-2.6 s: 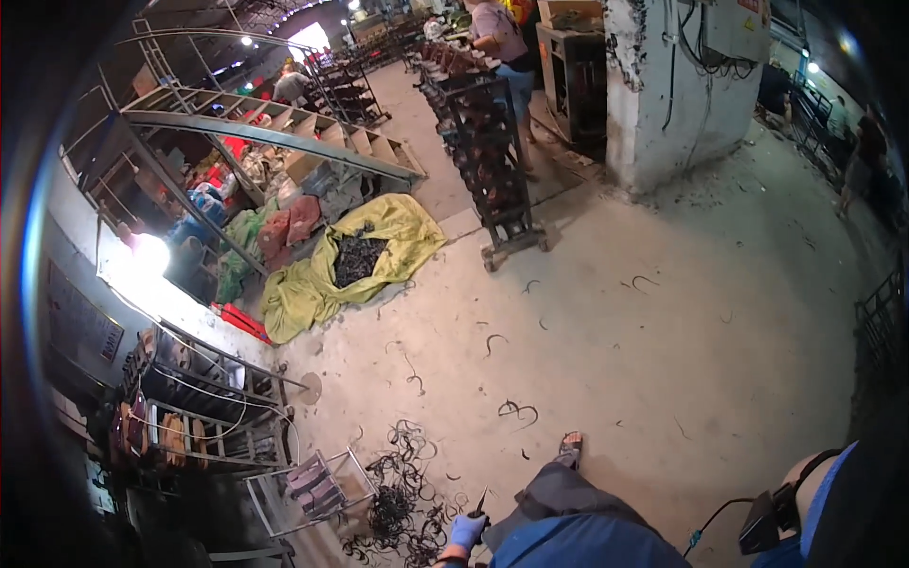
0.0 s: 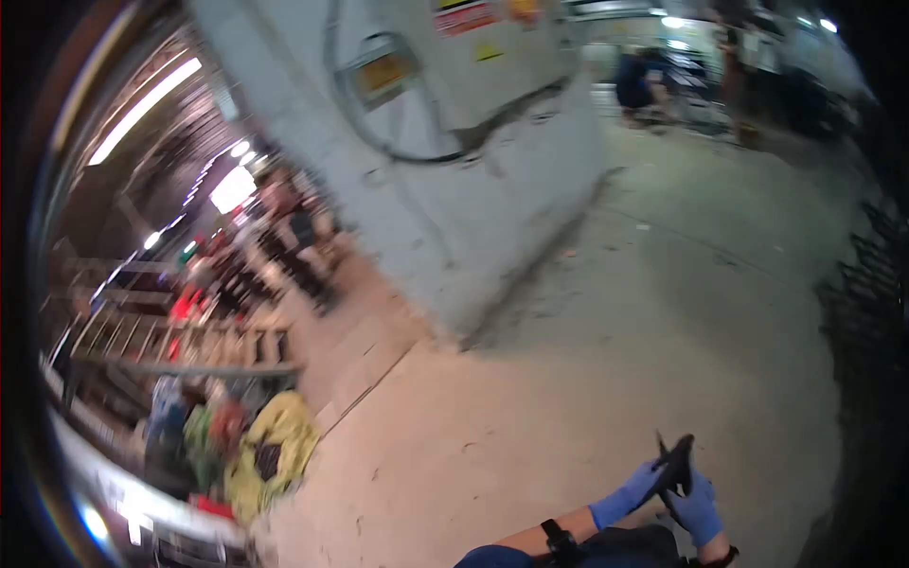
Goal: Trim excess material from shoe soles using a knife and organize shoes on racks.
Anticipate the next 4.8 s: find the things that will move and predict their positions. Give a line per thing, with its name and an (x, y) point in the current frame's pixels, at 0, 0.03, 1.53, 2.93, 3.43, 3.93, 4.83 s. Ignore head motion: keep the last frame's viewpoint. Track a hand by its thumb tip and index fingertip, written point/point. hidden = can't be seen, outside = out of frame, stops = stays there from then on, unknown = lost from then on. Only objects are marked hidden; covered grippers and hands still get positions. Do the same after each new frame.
small trimming knife: (663, 452) (672, 446) (841, 268) (873, 172) (873, 174) (878, 181) (842, 144)
left hand: (664, 466)/(672, 462) (675, 462)/(682, 459) (735, 268)/(733, 274) (779, 159)/(778, 160) (805, 162)/(805, 165) (849, 174)/(852, 179) unknown
right hand: (661, 491)/(674, 462) (672, 484)/(685, 454) (838, 265)/(838, 270) (864, 170)/(868, 174) (868, 172)/(872, 176) (873, 178)/(875, 182) (846, 147)/(844, 154)

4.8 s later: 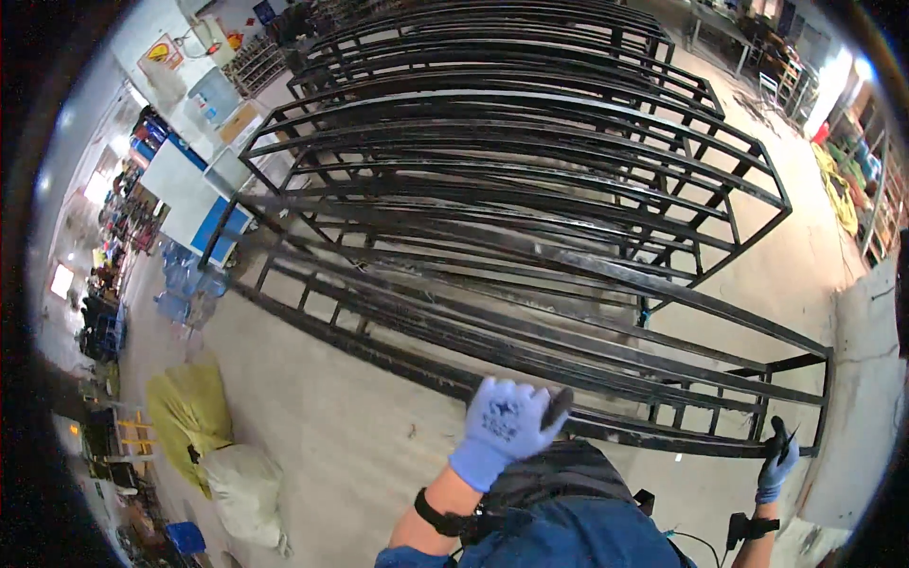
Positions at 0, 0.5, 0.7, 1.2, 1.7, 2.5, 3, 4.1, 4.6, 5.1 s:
small trimming knife: (787, 444) (762, 447) (725, 443) (625, 411) (444, 358) (641, 184) (676, 149) (709, 167) (593, 124) (740, 187)
black wheeled metal rack: (511, 334) (538, 414) (544, 408) (504, 379) (450, 327) (357, 324) (370, 346) (348, 327) (321, 307) (321, 309)
black wheeled metal rack: (511, 192) (511, 192) (511, 192) (511, 192) (511, 192) (511, 192) (513, 189) (556, 178) (571, 174) (628, 187)
left hand: (556, 416)/(539, 402) (478, 500)/(474, 471) (416, 470)/(408, 468) (311, 412)/(306, 410) (232, 347)/(225, 341) (377, 350)/(342, 331) (377, 373)/(317, 370) (302, 344)/(267, 330) (276, 323)/(249, 306) (265, 320)/(242, 303)
right hand: (780, 439)/(779, 425) (756, 462)/(762, 451) (719, 461)/(732, 439) (615, 448)/(628, 404) (451, 392)/(463, 359) (632, 208)/(629, 199) (678, 153)/(681, 153) (699, 175)/(694, 166) (595, 138)/(591, 120) (742, 188)/(739, 188)

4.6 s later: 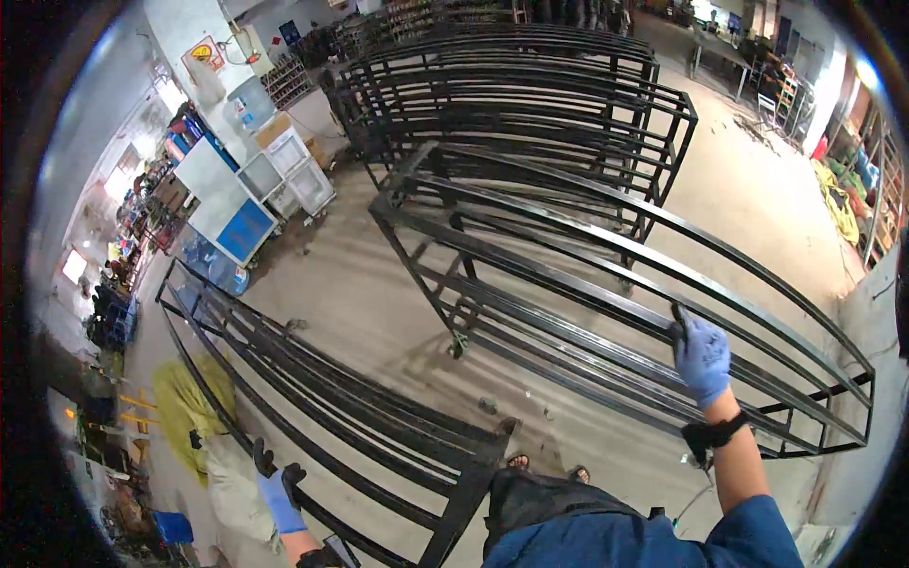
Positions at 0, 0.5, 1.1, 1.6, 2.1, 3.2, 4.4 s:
small trimming knife: (679, 312) (801, 358) (828, 397) (828, 451) (841, 464) (843, 460) (782, 488)
black wheeled metal rack: (334, 419) (333, 416) (366, 340) (464, 248) (515, 242) (527, 194) (527, 194)
black wheeled metal rack: (625, 305) (684, 324) (724, 356) (747, 404) (774, 421) (780, 420) (730, 429)
left hand: (288, 472)/(258, 444) (276, 456)/(249, 429) (322, 358)/(305, 339) (459, 212)/(439, 212) (527, 250)/(488, 219) (741, 384)/(739, 353) (556, 329)/(552, 320)
right hand: (677, 333)/(678, 305) (802, 362)/(799, 356) (820, 394)/(816, 394) (822, 451)/(821, 449) (836, 461)/(834, 466) (840, 464)/(838, 461) (774, 498)/(781, 488)

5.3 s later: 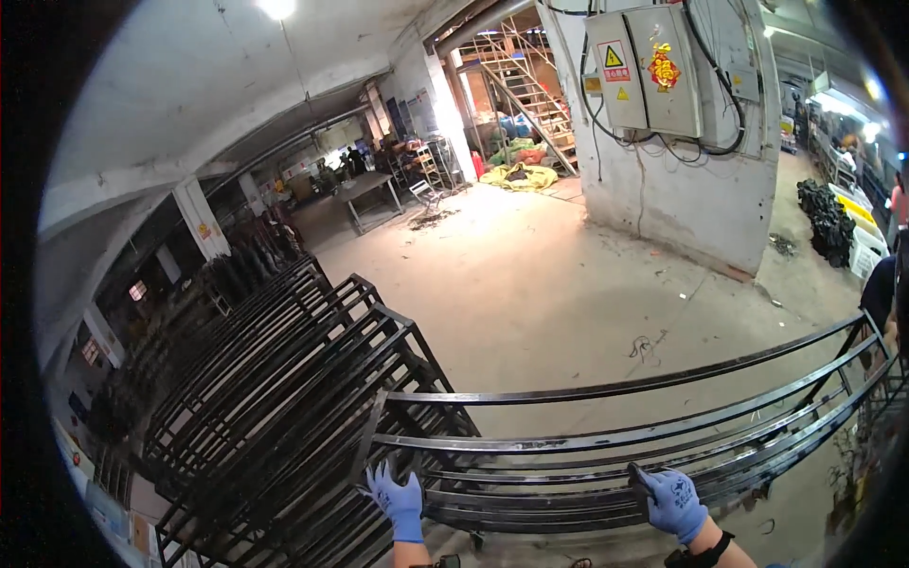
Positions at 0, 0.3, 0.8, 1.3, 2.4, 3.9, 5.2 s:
small trimming knife: (638, 473) (720, 457) (732, 449) (734, 448) (736, 445) (779, 428) (761, 433)
black wheeled metal rack: (618, 454) (662, 446) (677, 445) (676, 441) (677, 434) (670, 451) (704, 428)
left hand: (412, 475)/(385, 465) (455, 453)/(430, 440) (413, 471)/(324, 430) (448, 521)/(353, 478) (536, 509)/(464, 444) (596, 453)/(582, 445) (582, 451)/(565, 449)
right hand: (650, 496)/(635, 468) (721, 474)/(718, 452) (733, 461)/(732, 439) (735, 461)/(732, 438) (737, 453)/(732, 438) (771, 440)/(774, 428) (759, 445)/(758, 433)

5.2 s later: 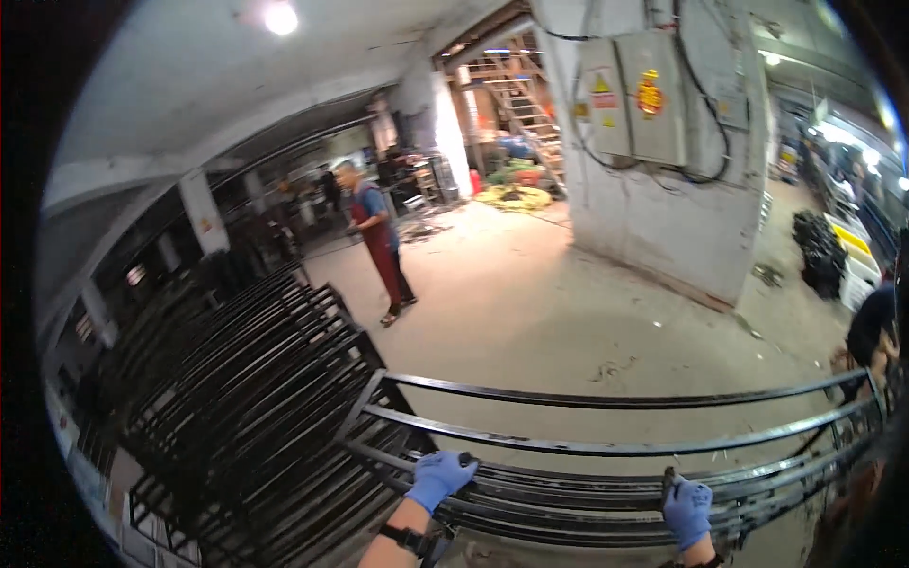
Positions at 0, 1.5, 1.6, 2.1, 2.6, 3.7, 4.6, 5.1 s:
small trimming knife: (675, 476) (699, 451) stops
black wheeled metal rack: (604, 461) (559, 457) (552, 462) (549, 463) (553, 462) (553, 464) (549, 461) (545, 462)
right hand: (671, 488)/(672, 474) (687, 447)/(682, 451) (693, 447)/(694, 446) (685, 450)/(694, 445) (682, 459)/(692, 448) (687, 451)/(689, 453) (683, 446)/(678, 452) (687, 449)/(688, 449)

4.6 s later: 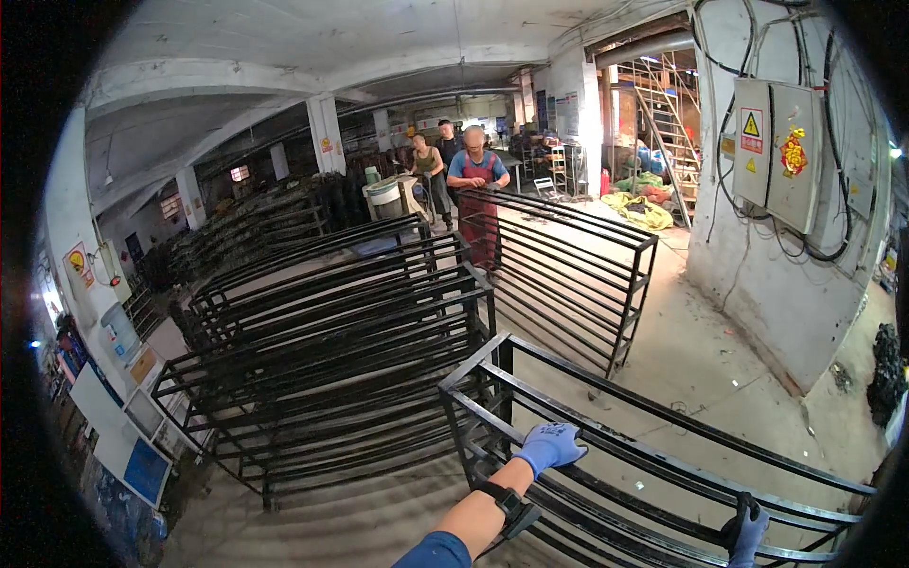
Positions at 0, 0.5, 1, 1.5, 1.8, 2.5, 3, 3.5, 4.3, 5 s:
small trimming knife: (753, 506) (753, 506) (752, 506) (749, 509) (729, 507) outside outside outside outside outside
black wheeled metal rack: (639, 471) (633, 471) (628, 467) (619, 467) (660, 492) (737, 550) outside (793, 556) (793, 551) (792, 560)
left hand: (584, 448)/(574, 434) (583, 448)/(571, 434) (583, 447)/(570, 436) (578, 449)/(566, 437) (564, 447)/(553, 433) (583, 453)/(581, 438) outside outside outside outside
right hand: (746, 498)/(739, 503) (745, 504)/(743, 504) (745, 497)/(739, 505) (742, 501)/(740, 504) (724, 505)/(726, 503) outside outside outside outside outside

